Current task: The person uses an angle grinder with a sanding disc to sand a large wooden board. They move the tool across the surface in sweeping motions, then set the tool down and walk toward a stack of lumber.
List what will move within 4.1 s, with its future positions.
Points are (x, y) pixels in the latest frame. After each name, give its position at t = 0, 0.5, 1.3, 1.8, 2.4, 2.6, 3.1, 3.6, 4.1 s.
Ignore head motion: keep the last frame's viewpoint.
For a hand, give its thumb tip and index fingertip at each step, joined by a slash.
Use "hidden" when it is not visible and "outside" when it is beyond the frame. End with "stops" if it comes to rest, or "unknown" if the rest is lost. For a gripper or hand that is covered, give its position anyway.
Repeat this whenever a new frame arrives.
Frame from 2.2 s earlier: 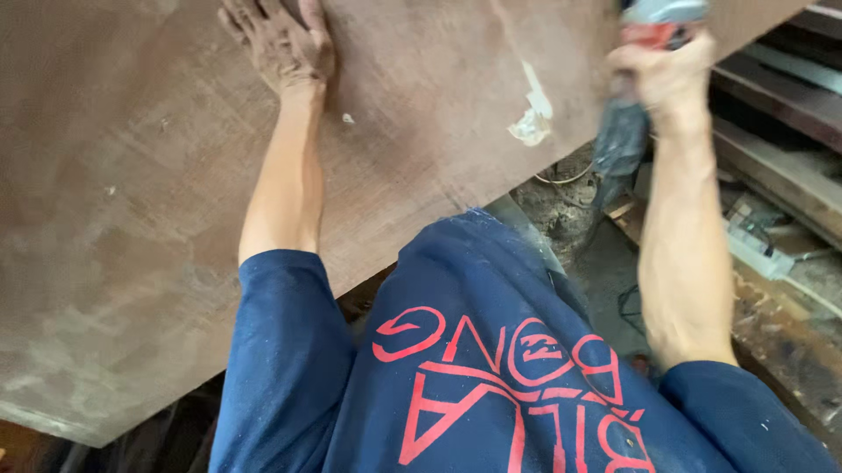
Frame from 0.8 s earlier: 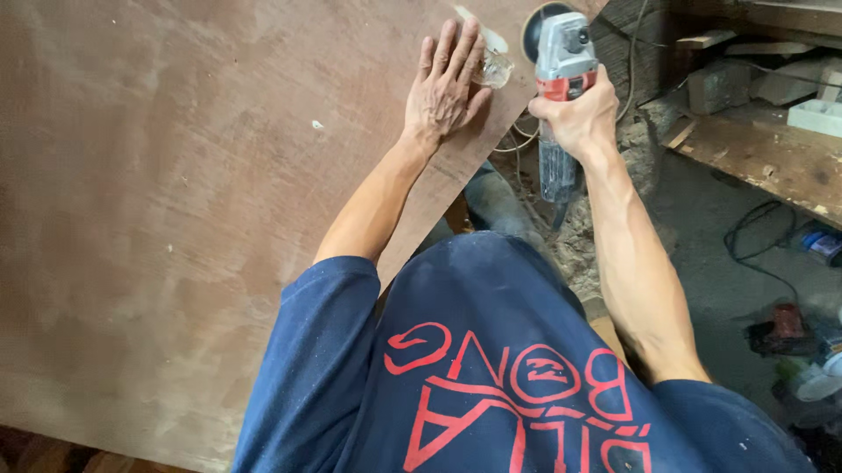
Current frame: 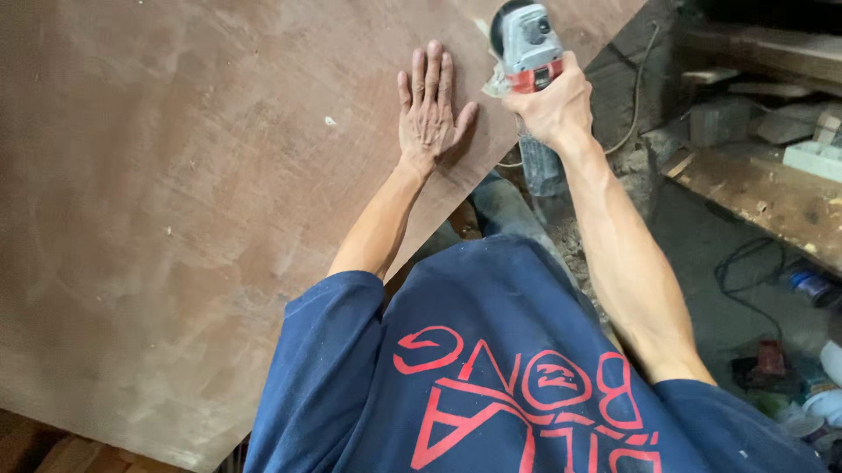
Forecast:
red and grey angle grinder: (534, 89) (503, 55) (551, 110) (493, 199) (570, 132) (582, 131) (531, 136) (656, 44) (440, 148)
left hand: (476, 99)/(443, 50) (439, 87)/(400, 46) (420, 82)/(380, 38) (412, 108)/(387, 66) (415, 115)/(386, 71) (417, 114)/(387, 71) (416, 118)/(387, 74) (417, 115)/(387, 72) (353, 131)/(310, 112)
right hand: (517, 87)/(551, 55) (476, 58)/(516, 27) (522, 113)/(563, 91) (479, 210)/(507, 181) (549, 135)/(590, 108) (549, 140)/(586, 112) (507, 142)/(544, 115) (618, 44)/(657, 11) (430, 168)/(448, 125)

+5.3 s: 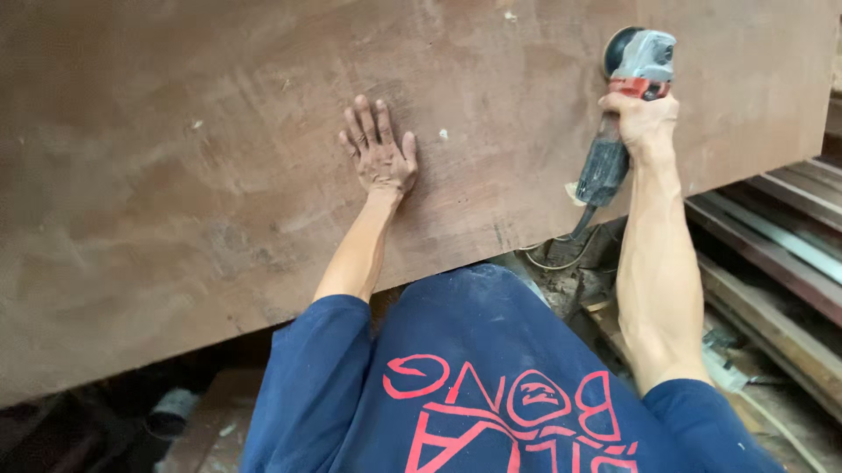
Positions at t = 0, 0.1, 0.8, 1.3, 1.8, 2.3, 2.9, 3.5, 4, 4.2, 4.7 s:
red and grey angle grinder: (628, 110) (583, 112) (334, 184) (303, 56) (291, 61) (221, 28) outside (157, 206) (53, 249) (17, 202) (117, 309)
left hand: (411, 138)/(378, 103) (410, 136)/(377, 101) (258, 164)/(214, 150) (251, 160)/(199, 149) (252, 158)/(204, 148) (248, 159)/(198, 148) (237, 169)/(179, 157) (125, 239)/(75, 241) (57, 293)/(11, 301) (62, 290)/(19, 295) (56, 292)/(9, 299)
right hand: (602, 99)/(619, 85) (557, 108)/(576, 90) (321, 205)/(336, 160) (282, 72)/(300, 35) (268, 77)/(287, 44) (192, 38)/(236, 1) outside (144, 225)/(155, 182) (50, 270)/(42, 229) (11, 215)/(9, 199) (114, 327)/(116, 287)

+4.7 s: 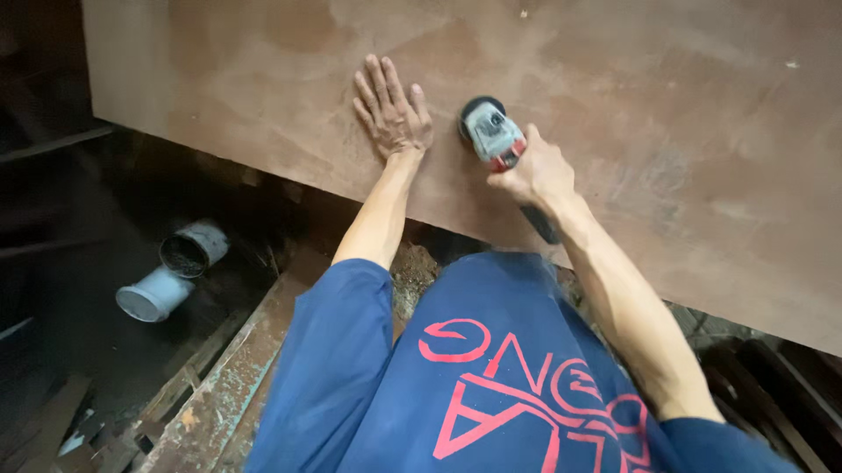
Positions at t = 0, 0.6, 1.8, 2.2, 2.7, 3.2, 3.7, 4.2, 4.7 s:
red and grey angle grinder: (510, 164) (521, 198) outside (140, 75) (147, 103) outside outside outside outside
left hand: (415, 85)/(382, 55) (401, 126)/(366, 90) (164, 90)/(129, 83) (107, 156)/(78, 157) (91, 124)/(72, 120) outside outside outside outside
right hand: (495, 180)/(528, 143) (498, 195)/(519, 170) outside (125, 98)/(143, 54) (130, 123)/(149, 78) outside outside outside outside

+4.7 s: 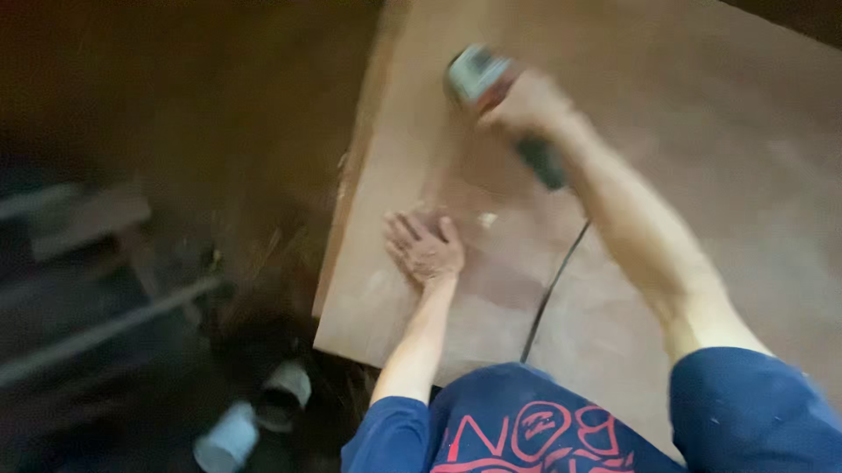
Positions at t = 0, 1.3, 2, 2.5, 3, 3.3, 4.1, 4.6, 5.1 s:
red and grey angle grinder: (507, 108) (712, 441) (739, 453) (776, 470) (704, 431) (631, 386) (809, 408) outside outside
left hand: (444, 220)/(399, 214) (664, 382)/(655, 324) (662, 379)/(662, 319) (662, 372)/(661, 321) (633, 346)/(642, 312) (571, 318)/(569, 288) (713, 353)/(715, 315) (836, 422)/(838, 380) outside
right hand: (486, 125)/(488, 107) (706, 437)/(719, 428) (727, 451)/(746, 439) (772, 462)/(786, 456) (692, 430)/(710, 416) (619, 394)/(641, 378) (807, 409)/(814, 397) outside outside

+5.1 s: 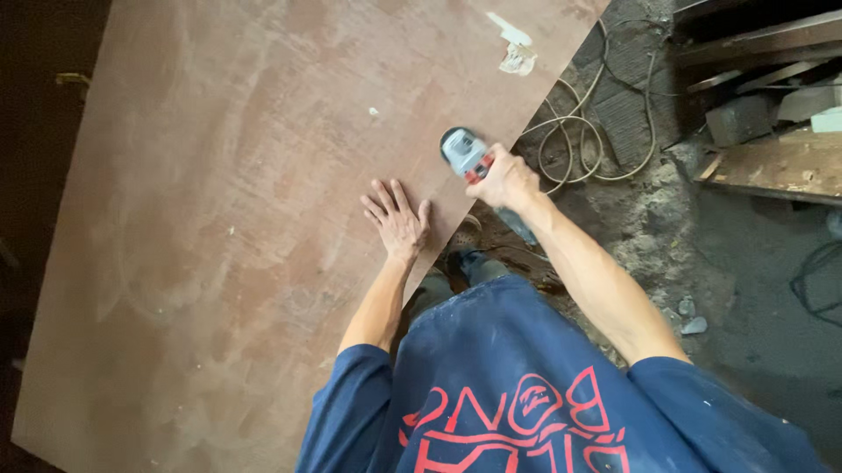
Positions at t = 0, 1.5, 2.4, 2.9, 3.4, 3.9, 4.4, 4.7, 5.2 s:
red and grey angle grinder: (484, 177) (495, 163) (505, 64) (385, 123) (422, 14) (329, 117) (266, 185) (286, 92) (469, 41)
left hand: (429, 204)/(393, 181) (419, 176)/(392, 154) (420, 150)/(378, 132) (396, 154)/(362, 147) (404, 149)/(368, 142) (365, 171)/(334, 170) (314, 191)/(285, 210) (314, 191)/(283, 212) (318, 187)/(281, 202)
right hand: (472, 192)/(493, 159) (482, 173)/(505, 146) (485, 73)/(499, 52) (373, 143)/(386, 105) (404, 24)/(408, 6) (318, 136)/(317, 100) (258, 203)/(261, 167) (268, 110)/(276, 75) (446, 43)/(449, 29)

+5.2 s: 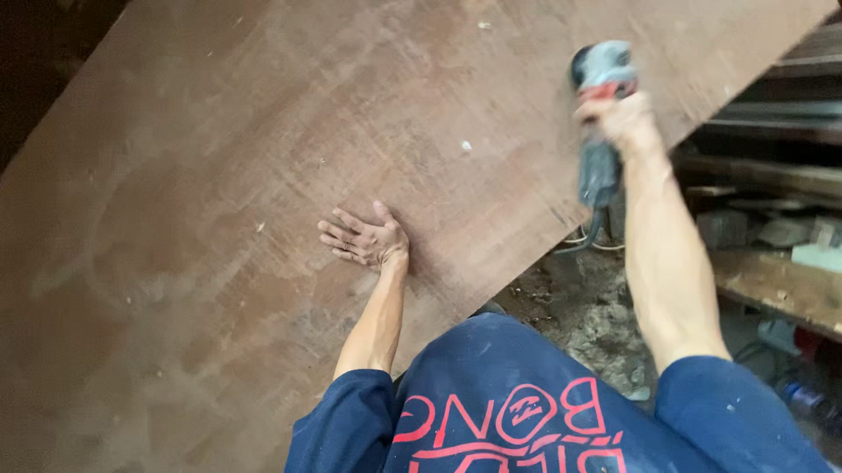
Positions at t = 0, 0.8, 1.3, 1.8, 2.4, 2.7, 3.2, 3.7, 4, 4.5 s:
red and grey angle grinder: (604, 116) (512, 394) (603, 381) (626, 340) (584, 284) (583, 272) (575, 277) (562, 272) (577, 277) (581, 276)
left hand: (378, 205)/(333, 211) (403, 313)/(381, 293) (562, 339)/(555, 325) (619, 314)/(611, 308) (558, 289)/(553, 288) (564, 276)/(559, 272) (551, 296)/(546, 294) (550, 282)/(543, 278) (527, 278)/(520, 273) (547, 293)/(540, 288)
right hand: (581, 110)/(584, 97) (533, 371)/(497, 362) (635, 369)/(595, 355) (631, 331)/(617, 328) (574, 287)/(593, 280) (572, 280)/(591, 265) (563, 289)/(577, 271) (551, 282)/(566, 265) (557, 286)/(581, 271) (561, 288)/(584, 275)

